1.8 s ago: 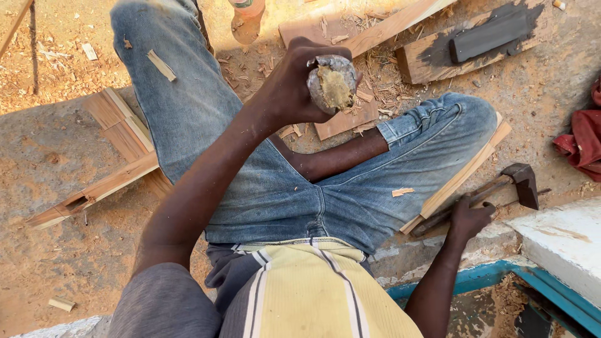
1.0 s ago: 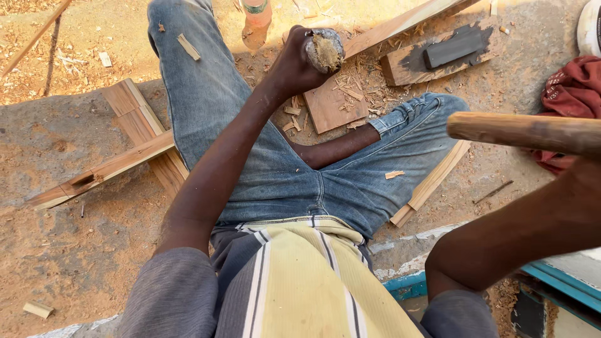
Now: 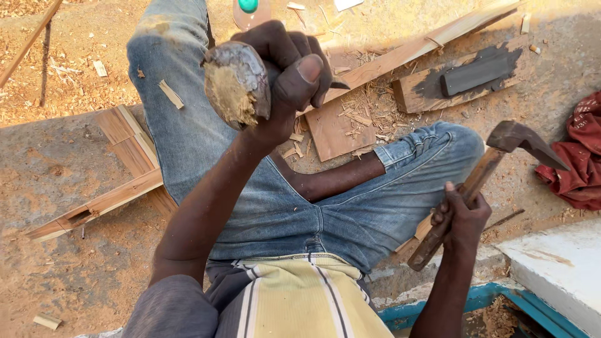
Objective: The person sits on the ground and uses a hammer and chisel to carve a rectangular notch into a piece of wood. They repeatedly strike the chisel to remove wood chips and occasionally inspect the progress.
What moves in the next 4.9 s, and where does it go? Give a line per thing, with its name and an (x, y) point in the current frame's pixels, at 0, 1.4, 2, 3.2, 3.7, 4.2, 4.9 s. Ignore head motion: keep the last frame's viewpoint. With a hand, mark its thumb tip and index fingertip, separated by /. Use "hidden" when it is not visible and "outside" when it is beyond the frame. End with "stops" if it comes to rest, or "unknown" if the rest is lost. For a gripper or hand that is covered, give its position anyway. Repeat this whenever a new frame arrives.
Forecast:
adze hammer with wooden handle: (474, 183) (481, 194) stops
dark mortise chisel: (249, 84) (496, 220) stops
long wooden beam with mortises: (338, 86) (281, 79) (211, 114) hidden outside outside outside
left hand: (313, 64)/(294, 83) (166, 157)/(167, 158) (181, 143)/(188, 121) unknown
right hand: (449, 185)/(453, 191) (490, 144)/(515, 132) (332, 88)/(325, 68) (324, 72)/(328, 52) outside (225, 93)/(200, 48) (177, 151)/(173, 138)

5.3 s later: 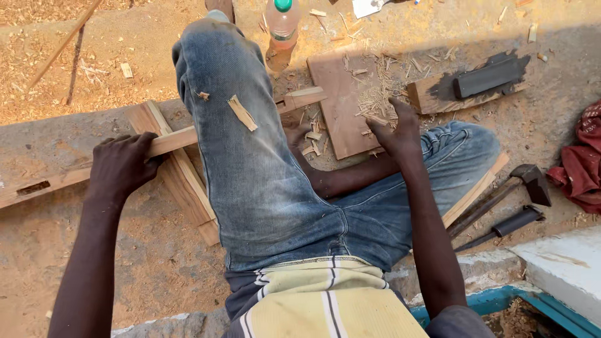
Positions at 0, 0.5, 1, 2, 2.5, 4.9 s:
long wooden beam with mortises: (85, 174) (127, 157) (131, 165) (134, 162) (192, 141) (188, 143)
left hand: (157, 160)/(153, 139) (194, 112)/(197, 111) (193, 149)/(186, 141) (188, 150)/(175, 128) (186, 131)/(179, 112) unknown
right hand: (361, 120)/(388, 93) (335, 132)/(389, 92) (371, 112)/(411, 83) (355, 118)/(394, 101) (376, 120)/(396, 109) (372, 125)/(381, 113)

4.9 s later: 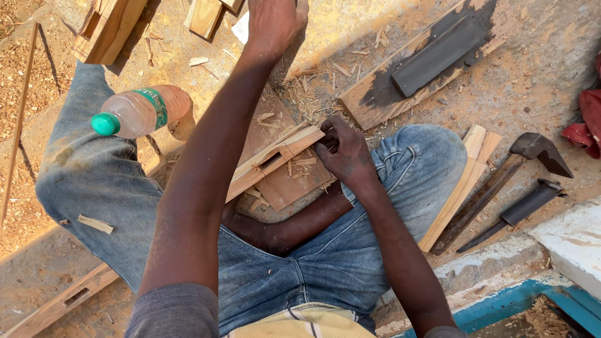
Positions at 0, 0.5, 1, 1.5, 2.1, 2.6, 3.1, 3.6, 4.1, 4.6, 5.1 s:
long wooden beam with mortises: (108, 274) (108, 274) (108, 274) (108, 274) (108, 274) (108, 274) (108, 274) (108, 274) (108, 274) (202, 196) (199, 190)
wide chisel with blue handle: hidden (328, 40) (305, 203) (267, 165) (301, 200) (304, 202) (310, 216) (349, 62) (336, 58) (325, 74) (325, 74)
right hand: (319, 146)/(325, 128) (328, 142)/(333, 126) (456, 210)/(477, 205) (258, 262)/(261, 189) (371, 335)/(359, 262) (354, 337)/(339, 265) (391, 265)/(358, 206) (342, 22)/(339, 21) (329, 59)/(339, 26) (282, 109)/(287, 103) (370, 137)/(376, 124)

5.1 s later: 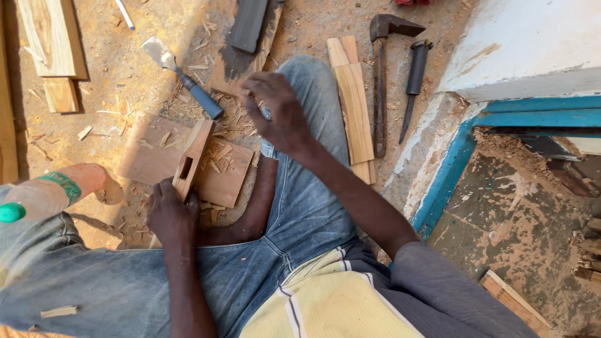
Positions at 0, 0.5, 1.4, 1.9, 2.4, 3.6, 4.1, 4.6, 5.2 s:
adze hammer with wooden handle: (379, 80) (379, 80) (379, 80) (379, 80) (379, 80) (405, 69) (210, 74) (225, 99) (390, 50)
dark mortise chisel: (415, 80) (415, 80) (429, 66) (52, 207) (119, 168) (159, 142) (145, 121) (170, 127) (23, 198)
long wooden beam with mortises: (158, 239) outside stops
left hand: (193, 193)/(175, 183) (160, 72)/(162, 63) (136, 179)/(131, 171) (118, 165)/(124, 133) (172, 147)/(135, 131) (158, 91)/(159, 86) (192, 107)/(143, 93) (210, 117)/(158, 101) (114, 136)/(112, 140)
right hand: (248, 102)/(248, 91) (375, 87)/(389, 62) (421, 55)/(429, 54) (197, 157)/(187, 130) (388, 82)/(408, 68) (431, 40)/(434, 42) (239, 98)/(249, 77) (256, 105)/(258, 89) outside/(466, 13)

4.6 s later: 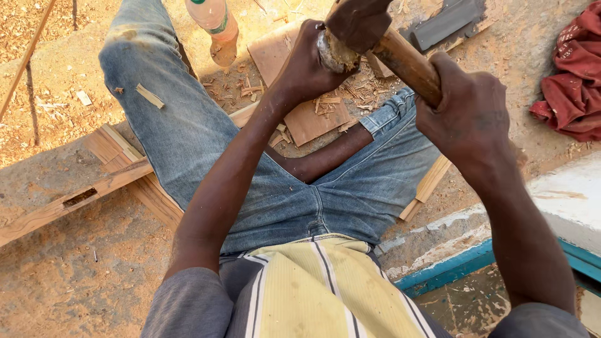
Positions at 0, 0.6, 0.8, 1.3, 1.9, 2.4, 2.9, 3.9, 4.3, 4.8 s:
adze hammer with wooden handle: (408, 66) (516, 138) (540, 155) (451, 139) (430, 135) (431, 136) (528, 85) (544, 88) (429, 80) (459, 68)
dark mortise chisel: (336, 52) (261, 5) (285, 14) (273, 35) (247, 36) (269, 37) (332, 43) (352, 46) (346, 53) (354, 46)
left hand: (355, 71)/(339, 27) (335, 18)/(330, 19) (323, 4)/(324, 6) (293, 29)/(294, 41) (269, 24)/(264, 49) (298, 30)/(300, 49) (363, 55)/(338, 36) (371, 63)/(357, 39) (373, 64)/(362, 45) (367, 74)/(357, 54)
right hand: (424, 89)/(438, 79) (595, 147)/(586, 159) (574, 132)/(561, 145) (428, 142)/(437, 144) (408, 139)/(413, 144) (406, 138)/(413, 145) (487, 81)/(520, 65) (468, 98)/(489, 72) (438, 97)/(449, 83) (443, 76)/(458, 67)

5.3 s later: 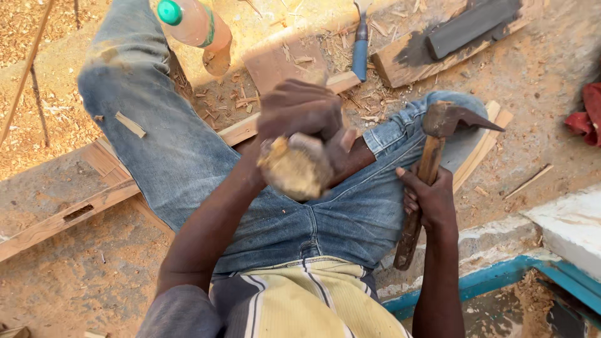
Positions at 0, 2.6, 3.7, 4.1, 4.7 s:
adze hammer with wooden handle: (428, 169) (507, 135) (415, 170) (409, 172) (398, 179)
dark mortise chisel: (296, 164) (347, 60) (326, 125) (285, 134) (275, 130)
left hand: (355, 131)/(327, 142) (359, 84)/(345, 43) (336, 130)/(337, 90) (326, 112)/(305, 128) (315, 97)/(294, 125)
right hand: (394, 172)/(410, 183) (471, 110)/(501, 84) (389, 167)/(403, 176) (383, 172)/(395, 183) (376, 176)/(387, 186)

